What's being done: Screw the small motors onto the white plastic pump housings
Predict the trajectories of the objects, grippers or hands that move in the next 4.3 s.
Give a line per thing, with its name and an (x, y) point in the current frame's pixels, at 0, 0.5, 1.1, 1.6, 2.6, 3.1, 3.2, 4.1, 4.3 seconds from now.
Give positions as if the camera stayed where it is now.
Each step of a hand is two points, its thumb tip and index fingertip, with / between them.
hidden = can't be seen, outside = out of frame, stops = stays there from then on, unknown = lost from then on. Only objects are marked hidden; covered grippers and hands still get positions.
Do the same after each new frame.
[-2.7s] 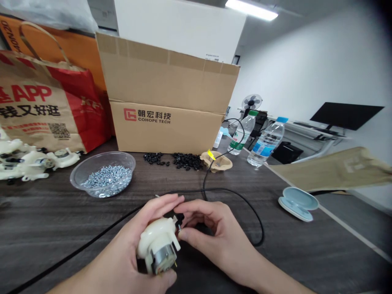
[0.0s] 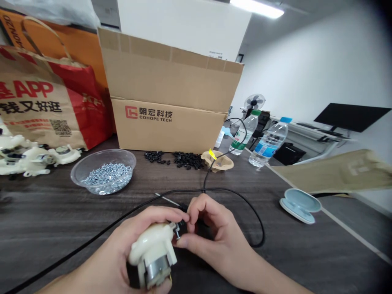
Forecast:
white plastic pump housing with motor: (153, 253) (149, 233) (132, 201) (131, 201) (131, 200) (134, 201) stops
black-handled screwdriver: (197, 220) (197, 220) (204, 195) (197, 202) (193, 202) stops
small black rubber mount: (181, 226) (172, 209) (146, 176) (144, 175) (142, 175) (144, 177) stops
left hand: (162, 272)/(184, 221) (161, 251)/(174, 205) (151, 206)/(145, 170) (151, 203)/(144, 169) (151, 203)/(142, 167) (148, 203)/(143, 170) stops
right hand: (173, 239)/(193, 230) (198, 215)/(210, 211) (207, 199)/(201, 190) (203, 206)/(200, 197) (199, 211)/(194, 199) (200, 210)/(190, 203) (202, 211)/(190, 204) (199, 208)/(189, 200) (199, 208)/(193, 204)

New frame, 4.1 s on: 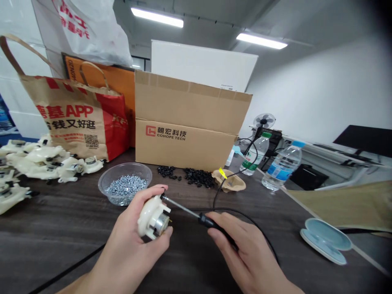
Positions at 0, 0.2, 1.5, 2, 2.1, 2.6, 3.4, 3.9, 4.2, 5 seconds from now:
right hand: (214, 230)/(204, 220) (213, 230)/(207, 224) (211, 232)/(210, 223) (210, 233)/(205, 224) (211, 231)/(204, 228) (209, 228)/(205, 234) (209, 233)/(204, 229) (210, 233)/(205, 233) (205, 235)/(209, 235) (210, 234)/(207, 243)

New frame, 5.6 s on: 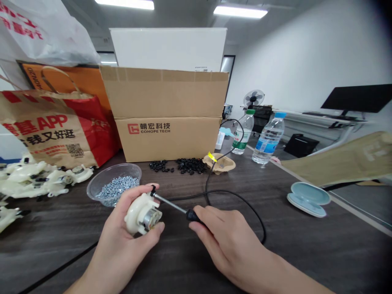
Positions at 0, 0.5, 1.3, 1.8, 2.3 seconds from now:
white plastic pump housing with motor: (143, 215) (146, 221) (157, 227) (165, 245) (163, 261)
black-handled screwdriver: (191, 215) (200, 223) stops
small black rubber mount: (153, 191) (156, 191) (175, 217) (188, 231) (185, 238)
left hand: (161, 217)/(151, 189) (156, 217)/(158, 200) (158, 202)/(170, 222) (170, 214)/(169, 224) (167, 232)/(169, 230)
right hand: (194, 221)/(193, 229) (193, 204)/(208, 243) (185, 226)/(186, 221) (180, 239)/(191, 242) (184, 238)/(178, 243)

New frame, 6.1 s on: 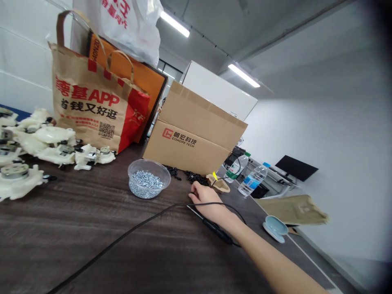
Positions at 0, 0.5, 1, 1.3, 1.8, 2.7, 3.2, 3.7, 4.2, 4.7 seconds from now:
white plastic pump housing with motor: hidden hidden (241, 247) (209, 228) (209, 225) (206, 225) (201, 221) (201, 220) (202, 218) (205, 232)
right hand: (188, 194)/(190, 191) (206, 236)/(208, 227) (216, 228)/(217, 224) (211, 223)/(214, 220) (220, 218)/(218, 216) (220, 221)/(218, 218) (212, 227)/(213, 226) (218, 218)/(215, 219) (215, 231)/(215, 235) (220, 221)/(221, 222)

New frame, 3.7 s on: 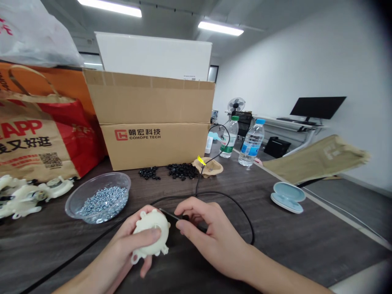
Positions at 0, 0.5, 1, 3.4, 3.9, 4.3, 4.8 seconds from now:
white plastic pump housing with motor: (152, 233) (158, 229) (156, 250) (169, 250) (168, 249) (168, 239) (155, 249)
small black rubber mount: (185, 218) (186, 220) (186, 221) hidden hidden hidden (177, 225)
left hand: (163, 226)/(163, 220) (151, 210)/(166, 204) (164, 240)/(167, 216) unknown
right hand: (176, 223)/(173, 225) (170, 243)/(168, 251) (174, 229)/(176, 228) (182, 242)/(173, 246) (181, 240)/(173, 245) (178, 229)/(173, 235) (169, 233)/(169, 225)

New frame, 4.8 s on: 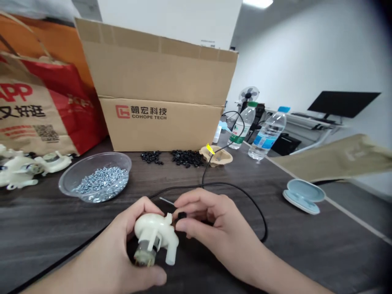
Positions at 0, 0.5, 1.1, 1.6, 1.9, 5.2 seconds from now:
white plastic pump housing with motor: (155, 237) (154, 246) (157, 249) (151, 250) (152, 250) (158, 230)
small black rubber mount: (182, 216) (179, 218) (175, 224) (171, 231) (171, 232) hidden
left hand: (164, 273)/(163, 228) (166, 293)/(160, 237) (150, 292)/(169, 225) (134, 286)/(173, 219) (134, 287)/(171, 221) (166, 258)/(176, 213)
right hand: (172, 224)/(172, 214) (170, 227)/(176, 218) (174, 229)/(171, 224) (173, 231)/(183, 225) (172, 230)/(184, 228) (181, 200)/(175, 201)

